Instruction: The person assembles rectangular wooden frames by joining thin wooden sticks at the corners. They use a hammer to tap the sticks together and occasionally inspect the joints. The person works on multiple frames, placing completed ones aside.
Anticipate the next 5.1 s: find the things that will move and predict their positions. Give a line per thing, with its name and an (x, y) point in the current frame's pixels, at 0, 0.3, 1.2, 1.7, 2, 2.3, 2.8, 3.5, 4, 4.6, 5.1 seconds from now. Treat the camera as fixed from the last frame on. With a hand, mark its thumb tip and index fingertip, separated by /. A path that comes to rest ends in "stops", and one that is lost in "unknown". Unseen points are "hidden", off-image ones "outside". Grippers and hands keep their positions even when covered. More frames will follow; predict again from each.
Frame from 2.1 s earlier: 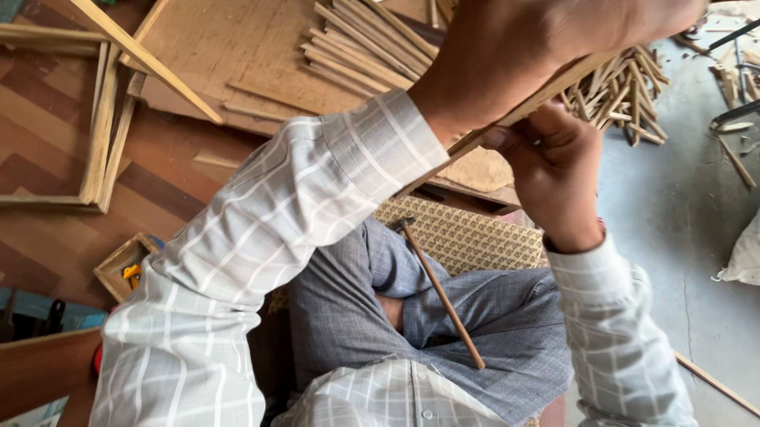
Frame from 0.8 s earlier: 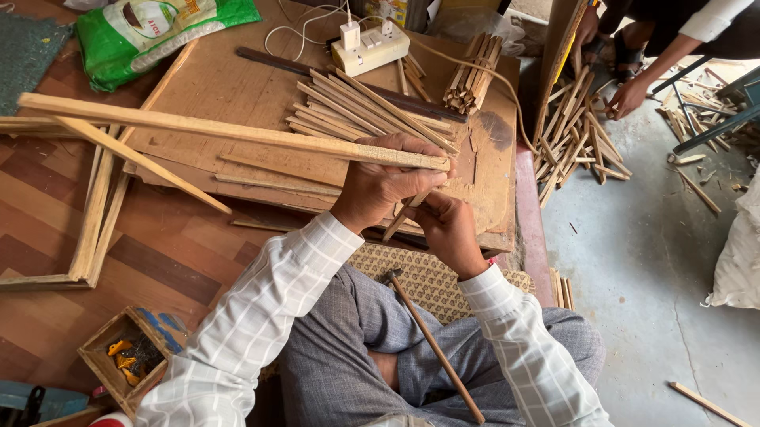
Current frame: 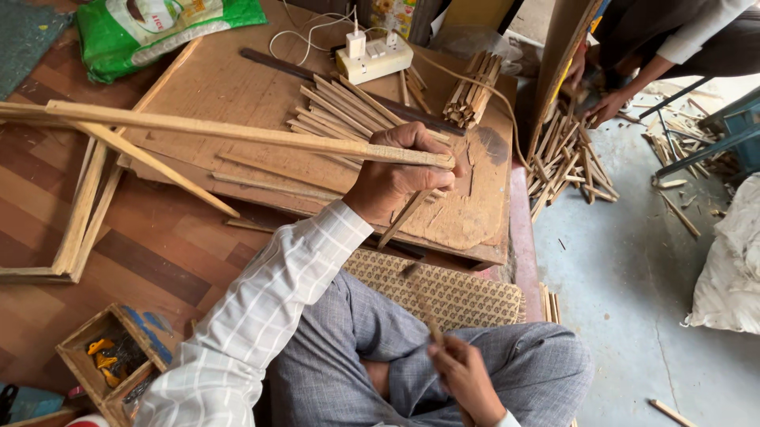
wooden-handled hammer: (432, 326) (531, 219) (663, 211) (604, 170) (592, 193) (537, 212) (490, 304) (441, 388) (420, 382) stops
rectangular wooden frame: (252, 135) (255, 132) (253, 130) (248, 130) (242, 130) (262, 139) (306, 144) (292, 69) (571, 231) (430, 234) (393, 197)
left hand: (448, 176)/(438, 167) (453, 171)/(444, 160) (457, 169)/(445, 162) (451, 166)/(440, 159) (449, 167)/(439, 160) (434, 173)/(426, 166) (413, 204)/(411, 194) (345, 108)/(341, 100) unknown
right hand: (435, 349)/(429, 343) (564, 298)/(569, 269) (623, 295)/(613, 279) (611, 270)/(614, 242) (599, 281)/(603, 257) (567, 290)/(568, 256) (469, 348)/(460, 349) (407, 338)/(413, 317) (444, 272)/(450, 246) (550, 224)/(559, 199) (454, 155)/(468, 135)

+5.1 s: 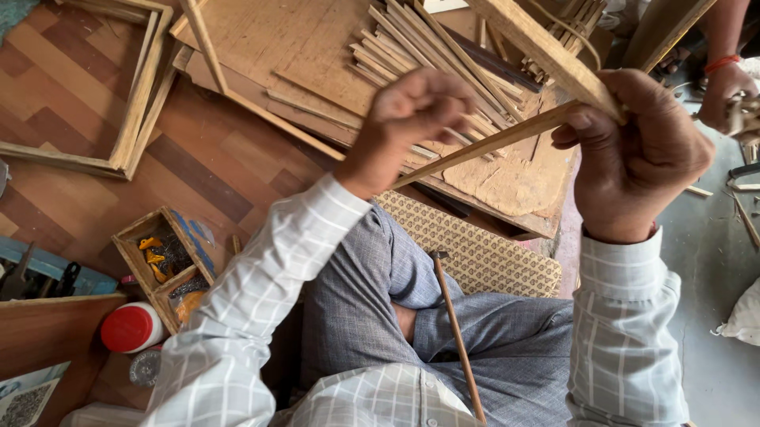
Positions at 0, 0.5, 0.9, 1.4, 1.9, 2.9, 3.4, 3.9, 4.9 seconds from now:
wooden-handled hammer: (457, 334) (457, 334) (457, 334) (457, 334) (457, 334) (630, 200) outside (633, 171) (536, 235)
rectangular wooden frame: (487, 142) (328, 37) (325, 29) (329, 23) (328, 24) (340, 4) (342, 6) (334, 9) (336, 1)
left hand: (443, 108)/(453, 99) (491, 126)/(496, 106) (496, 121)/(502, 101) (498, 121)/(507, 101) (499, 121)/(505, 103) (531, 115)/(521, 105) (536, 115)/(528, 105) (533, 115)/(523, 107) (541, 102)/(539, 96)
right hand: (574, 106)/(595, 85) (497, 144)/(538, 90) (489, 146)/(501, 133) (483, 139)/(497, 121) (482, 137)/(495, 118) (614, 280)/(625, 252) (700, 266)/(705, 236) (665, 272)/(675, 240) (535, 295)/(526, 285)

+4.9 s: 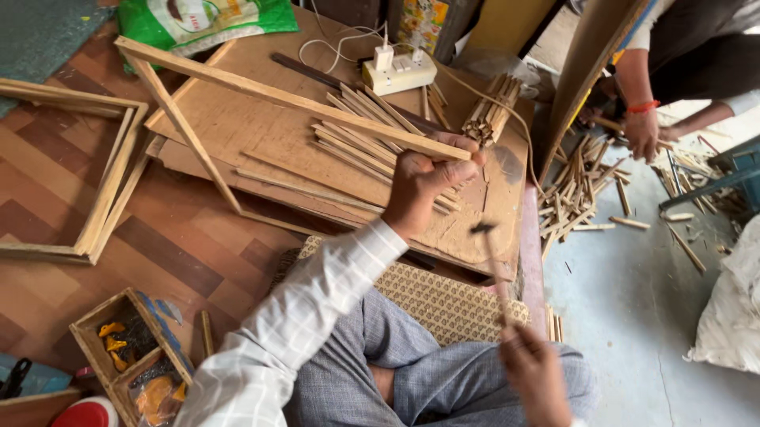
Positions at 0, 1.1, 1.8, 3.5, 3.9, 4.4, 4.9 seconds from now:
wooden-handled hammer: (496, 279) hidden (426, 375) stops
rectangular wooden frame: (294, 101) (129, 161) (106, 171) hidden hidden hidden hidden
pale wooden stick: hidden hidden (314, 197) (437, 287) (431, 275) (423, 275) (422, 273)
left hand: (472, 165)/(470, 160) (154, 201)/(139, 192) (293, 194)/(299, 176) (432, 274)/(434, 271) (428, 299)/(431, 293) (414, 311)/(412, 295) (414, 309)/(412, 294)

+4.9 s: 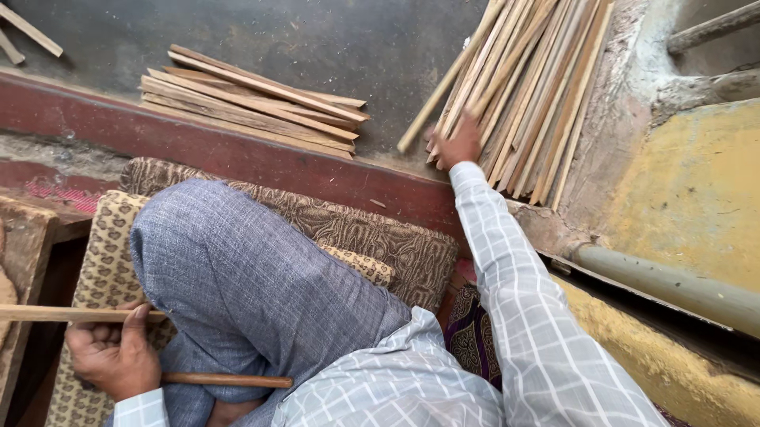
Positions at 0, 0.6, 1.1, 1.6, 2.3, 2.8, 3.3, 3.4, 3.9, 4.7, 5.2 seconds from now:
pale wooden stick: (65, 314) (50, 322) (34, 317) outside (52, 329) (50, 330) (50, 335) (53, 335) (51, 357) outside outside
thin wooden stick: hidden hidden hidden hidden hidden hidden hidden hidden (550, 77) outside outside
thin wooden stick: (449, 78) (423, 39) (423, 39) (423, 39) (423, 39) (423, 39) (423, 39) (423, 39) (423, 39) hidden hidden
pile of long wooden sticks: (532, 89) (528, 82) (519, 84) (528, 89) (528, 89) (522, 77) (474, 80) (456, 82) (432, 71) stops
left hand: (140, 310)/(113, 318) (133, 315)/(106, 324) (138, 308)/(110, 314) (138, 308)/(108, 310) (118, 316)/(96, 327) (120, 321)/(100, 330) (97, 314)/(82, 322) (90, 314)/(78, 320) (22, 330)/(46, 323) (33, 371)/(5, 371) outside
right hand: (437, 135)/(470, 109) (512, 124)/(519, 127) (503, 125)/(512, 126) (393, 124)/(393, 124) (536, 126)/(588, 131) (507, 107)/(571, 118) (447, 98)/(522, 89) (439, 96)/(510, 82) (506, 158)/(523, 148) (310, 59)/(300, 25) (71, 125)/(56, 90)

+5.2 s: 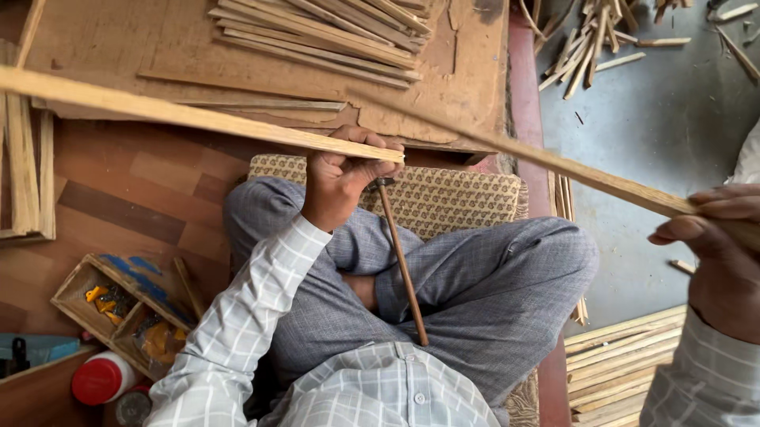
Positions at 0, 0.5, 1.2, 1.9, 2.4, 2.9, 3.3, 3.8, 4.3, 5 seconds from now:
wooden-handled hammer: (401, 261) (401, 261) (401, 261) (401, 261) (401, 261) (430, 242) (691, 144) outside outside (657, 129)
pale wooden stick: (196, 117) (216, 127) (288, 35) (267, 22) (246, 45) (259, 40) (264, 46) (253, 36) (236, 41) (227, 45)
thin wooden stick: (558, 164) (603, 162) (520, 123) (471, 133) (472, 133) (488, 120) hidden hidden hidden hidden
left hand: (389, 163)/(382, 150) (444, 160)/(444, 143) (537, 92)/(546, 69) (522, 84)/(535, 63) (535, 78)/(520, 68) (548, 72)/(541, 58) (561, 69)/(557, 57) (559, 76)/(559, 64) (552, 64)/(546, 54) (545, 68)/(536, 54)
right hand: (678, 222)/(697, 215) outside/(752, 157) (510, 114)/(519, 95) (494, 111)/(501, 103) (485, 142)/(495, 120) (437, 262)/(428, 255) (701, 260)/(726, 222) outside outside (691, 235)/(700, 199)

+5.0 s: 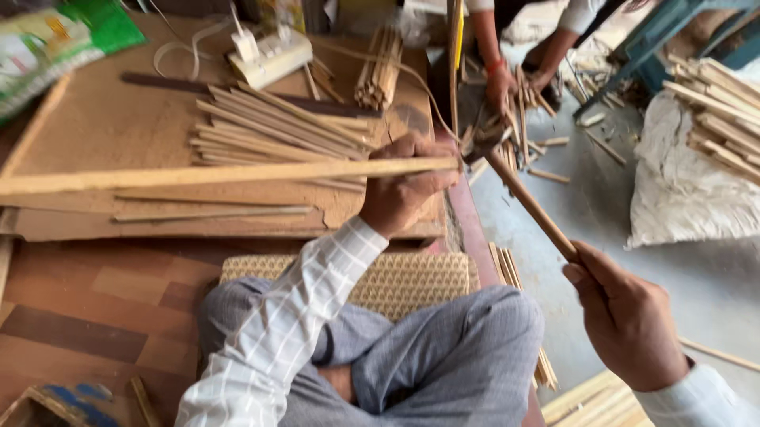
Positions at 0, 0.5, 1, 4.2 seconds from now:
wooden-handled hammer: (531, 208) (399, 370) stops
pale wooden stick: (226, 176) (151, 116) hidden hidden
thin wooden stick: hidden (354, 175) (397, 162) hidden
left hand: (451, 175)/(444, 167) (326, 99)/(334, 87) (322, 56)/(332, 76) unknown
right hand: (576, 277)/(575, 251) (396, 343)/(409, 317) (416, 278)/(424, 261) outside

